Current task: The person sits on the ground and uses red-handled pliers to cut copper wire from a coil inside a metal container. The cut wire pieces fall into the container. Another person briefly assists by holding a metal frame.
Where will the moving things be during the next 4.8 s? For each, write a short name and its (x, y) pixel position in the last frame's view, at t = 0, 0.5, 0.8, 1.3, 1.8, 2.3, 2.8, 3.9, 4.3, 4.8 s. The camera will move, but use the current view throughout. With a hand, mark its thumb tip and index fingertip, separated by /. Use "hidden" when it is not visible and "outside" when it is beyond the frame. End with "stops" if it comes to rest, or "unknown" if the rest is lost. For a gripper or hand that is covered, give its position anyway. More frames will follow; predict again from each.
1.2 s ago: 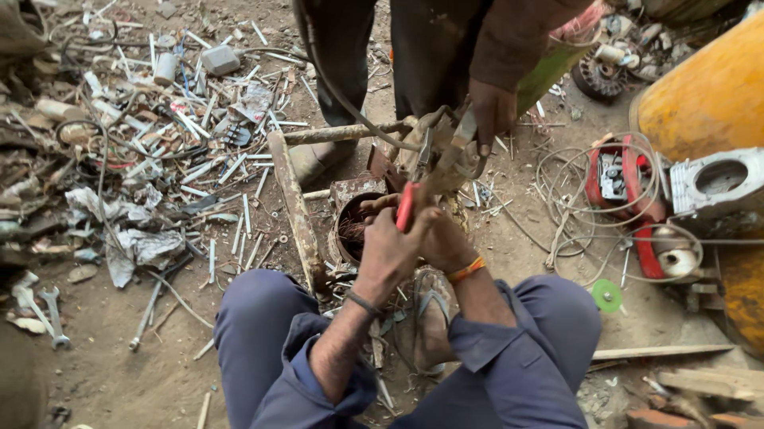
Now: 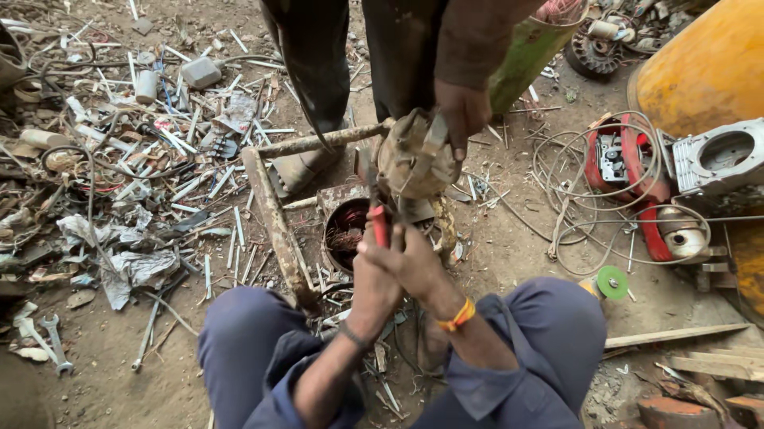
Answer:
red-handled pliers: (376, 210) (407, 283) (419, 264) (441, 258) (436, 265) (417, 286) (405, 289) (434, 215) (427, 180) (379, 185)
left hand: (401, 232)/(395, 233) (419, 310)/(407, 283) (427, 313)/(402, 262) (433, 326)/(421, 270) (414, 299)/(402, 267) (366, 256)/(373, 261) (359, 251)/(360, 248) (407, 231)/(398, 221) (408, 205)/(411, 197) (352, 210)/(374, 215)
right hand: (361, 248)/(369, 240) (379, 320)/(397, 267) (401, 309)/(391, 291) (437, 287)/(430, 262) (432, 293)/(415, 291) (423, 323)/(409, 306) (412, 331)/(400, 312) (433, 242)/(414, 223) (426, 205)/(409, 167) (399, 221)/(356, 217)

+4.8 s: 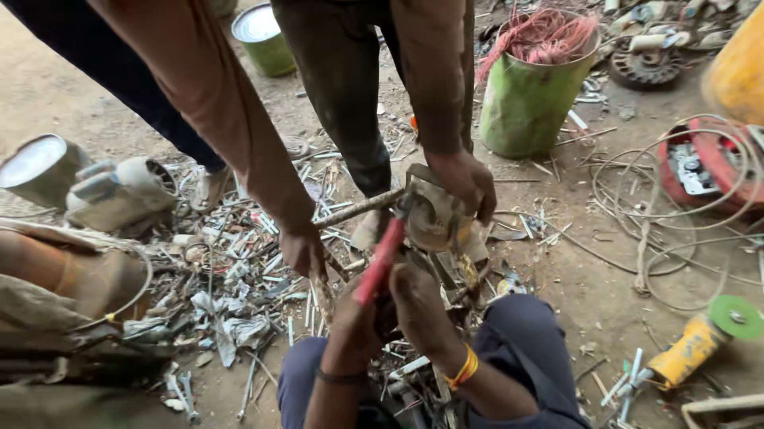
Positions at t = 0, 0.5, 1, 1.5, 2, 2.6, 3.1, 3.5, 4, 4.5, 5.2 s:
red-handled pliers: (389, 241) (388, 204) (393, 200) (421, 188) (476, 201) (436, 207) (401, 212) (402, 213) (402, 213) (383, 221) (393, 228)
left hand: (375, 264)/(395, 267) (387, 251)/(380, 259) (407, 235)/(400, 244) (448, 199)/(420, 153) (486, 216)/(465, 201) (396, 201)/(414, 210) (414, 132)/(413, 178) (450, 246)/(427, 199) (394, 221)/(397, 257) (397, 237)/(386, 265) (413, 252)/(393, 249)
right hand: (395, 268)/(374, 269) (442, 238)/(403, 222) (408, 240)/(391, 239) (411, 253)/(423, 210) (440, 232)/(434, 206) (402, 262)/(404, 227) (410, 230)/(395, 203) (426, 218)/(416, 195) (379, 223)/(366, 231) (399, 213)/(347, 221) (382, 238)/(380, 258)

